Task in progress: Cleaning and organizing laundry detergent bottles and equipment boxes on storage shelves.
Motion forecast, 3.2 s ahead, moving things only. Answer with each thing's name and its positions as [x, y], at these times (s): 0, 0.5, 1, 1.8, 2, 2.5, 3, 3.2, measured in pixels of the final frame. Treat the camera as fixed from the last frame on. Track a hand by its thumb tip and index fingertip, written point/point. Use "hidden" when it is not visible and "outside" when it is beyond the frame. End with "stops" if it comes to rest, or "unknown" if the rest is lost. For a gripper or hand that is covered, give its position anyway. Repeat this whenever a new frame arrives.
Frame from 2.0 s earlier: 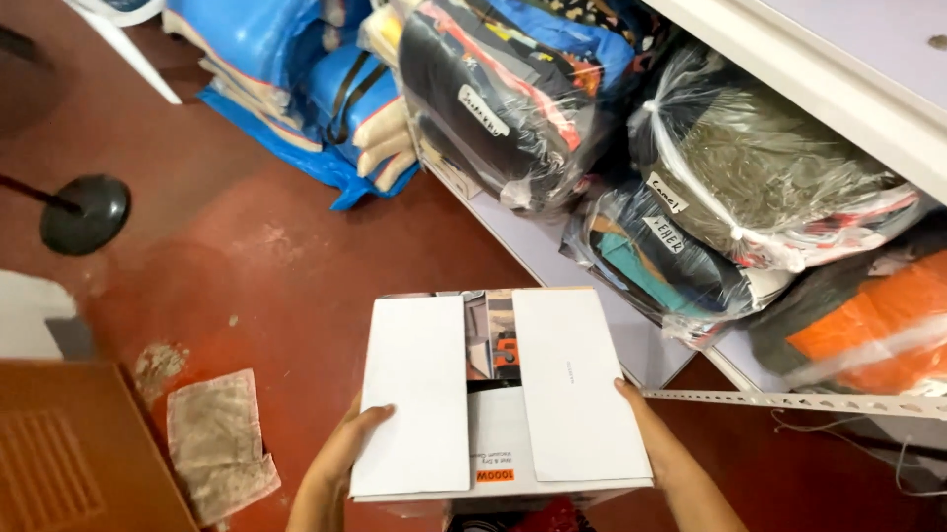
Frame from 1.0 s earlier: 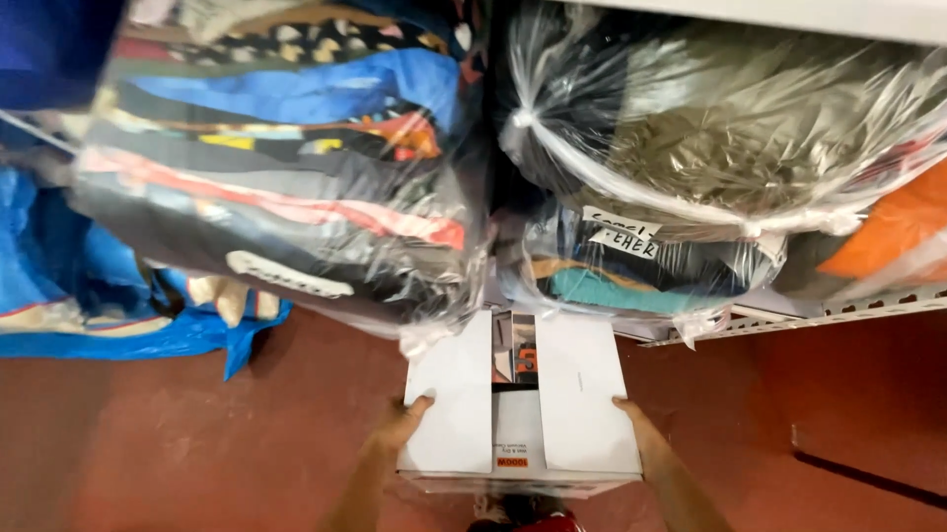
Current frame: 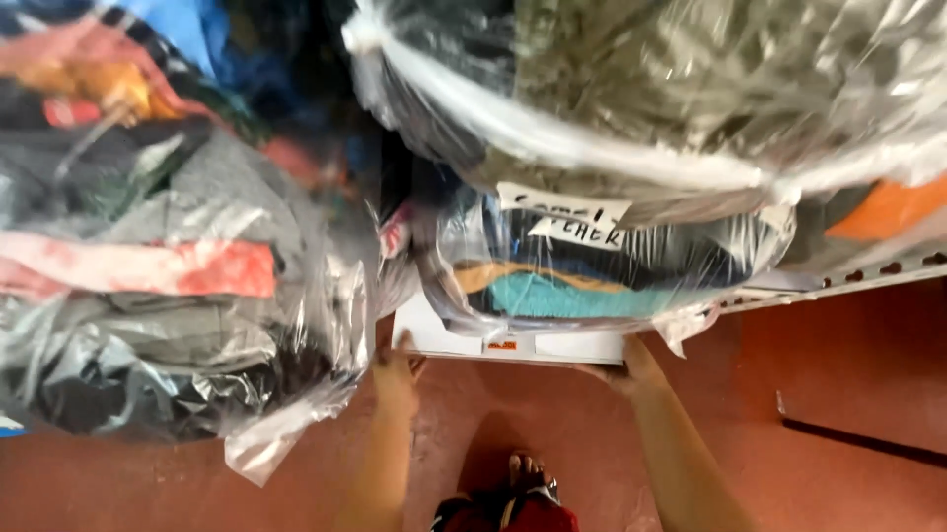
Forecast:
left hand: [413, 337]/[395, 333] [414, 302]/[413, 297] [441, 406]/[445, 402] outside outside/[899, 513] outside outside outside
right hand: [627, 320]/[604, 323] [607, 305]/[586, 306] [609, 458]/[588, 443] outside outside outside outside outside

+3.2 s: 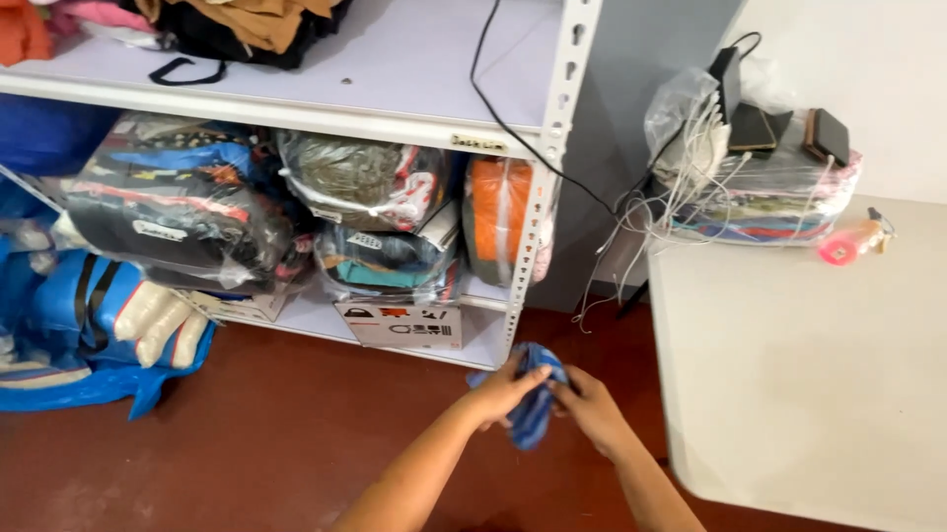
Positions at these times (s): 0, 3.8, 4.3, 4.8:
blue striped cloth: [530, 396] [179, 24] outside outside
left hand: [543, 368]/[527, 354] [227, 45]/outside [209, 26]/outside outside

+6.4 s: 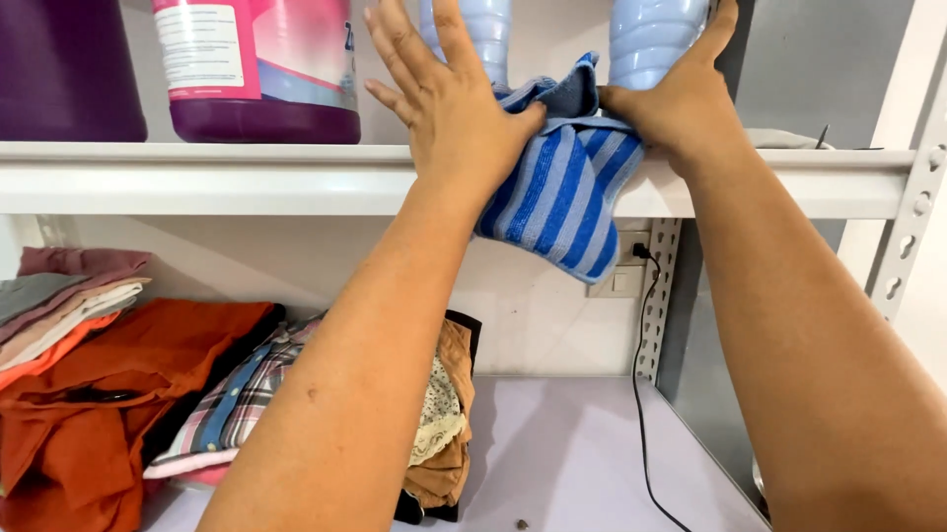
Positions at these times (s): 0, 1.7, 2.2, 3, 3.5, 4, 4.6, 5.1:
blue striped cloth: [562, 180] [506, 182] hidden hidden hidden hidden hidden hidden
light blue detergent bottle: [656, 37] [788, 264] outside outside outside outside outside outside
right hand: [609, 98]/outside [709, 324]/[891, 237] outside outside outside outside outside outside

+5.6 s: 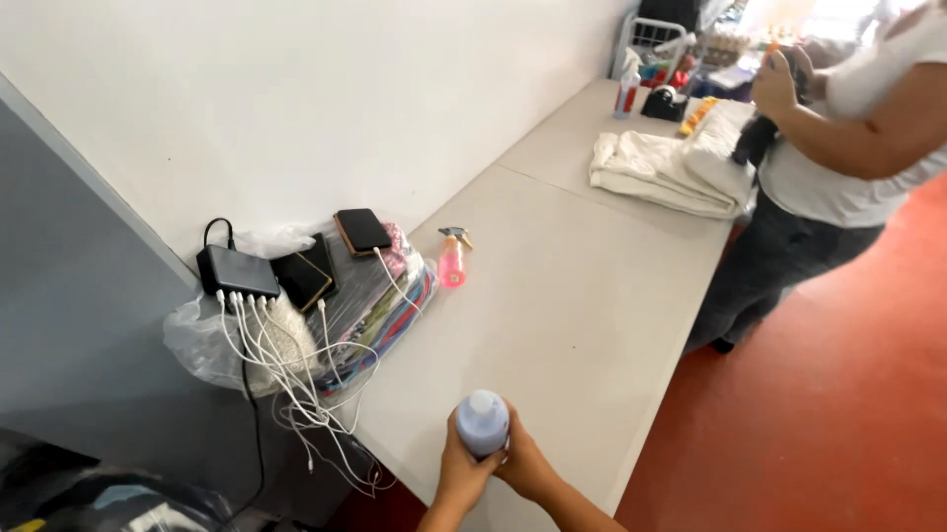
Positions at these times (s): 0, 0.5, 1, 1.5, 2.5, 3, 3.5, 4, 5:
light blue detergent bottle: [482, 423] [468, 371] [452, 351] [444, 351] [435, 335] [443, 335] [443, 335] [443, 335] hidden
left hand: [502, 451]/[467, 401] [490, 391]/[452, 357] [475, 368]/[436, 338] [472, 356]/[423, 340] [465, 385]/[431, 359] [473, 394]/[432, 378] [467, 468]/[421, 441] outside unknown
right hand: [478, 458]/[497, 392] [473, 398]/[477, 342] [461, 378]/[462, 324] [465, 385]/[463, 336] [476, 391]/[465, 345] [479, 391]/[469, 344] [473, 464]/[460, 405] outside unknown

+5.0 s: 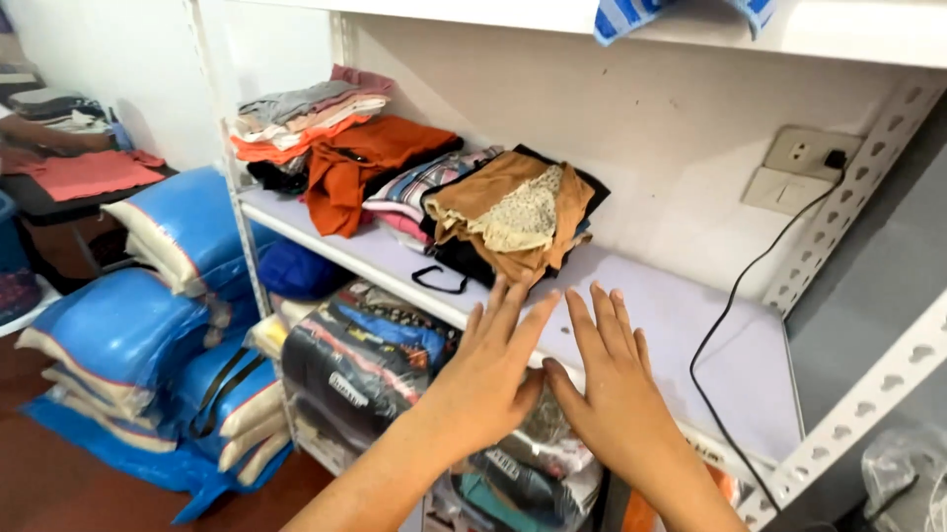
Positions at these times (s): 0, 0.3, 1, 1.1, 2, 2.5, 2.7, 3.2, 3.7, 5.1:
left hand: [539, 383]/[552, 295] [544, 280]/[559, 197] [537, 57]/outside [550, 28]/outside outside outside outside outside outside outside
right hand: [550, 374]/[571, 296] [554, 275]/[578, 204] [553, 50]/outside [566, 23]/outside outside outside outside outside outside outside

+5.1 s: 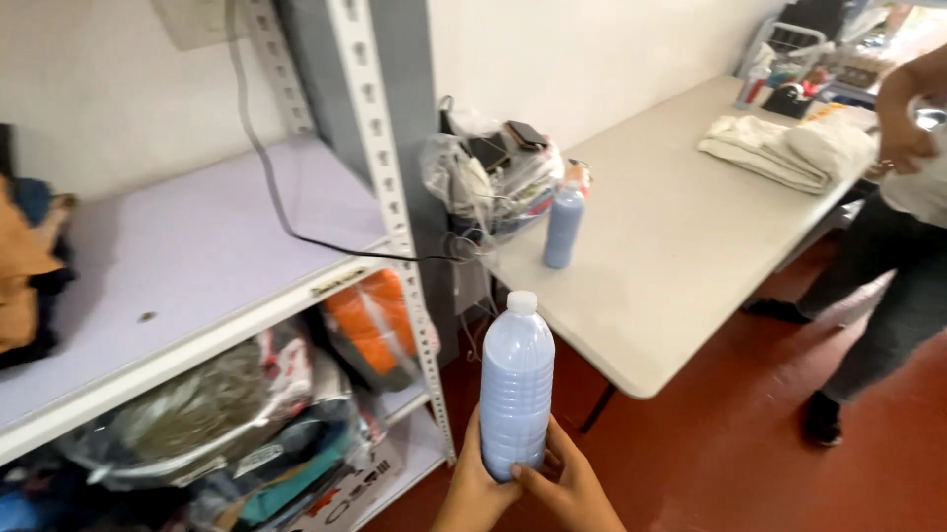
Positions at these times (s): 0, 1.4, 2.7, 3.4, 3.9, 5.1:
light blue detergent bottle: [516, 387] [616, 274] [620, 207] [604, 183] [600, 187] [636, 235]
left hand: [541, 466]/[496, 389] [599, 303]/[598, 293] [610, 267]/[573, 250] [593, 252]/[545, 225] [596, 269]/[546, 244] [527, 440]/[475, 396]
right hand: [512, 466]/[533, 403] [595, 322]/[628, 298] [606, 265]/[600, 238] [594, 249]/[566, 233] [594, 260]/[575, 222] [519, 426]/[480, 376]

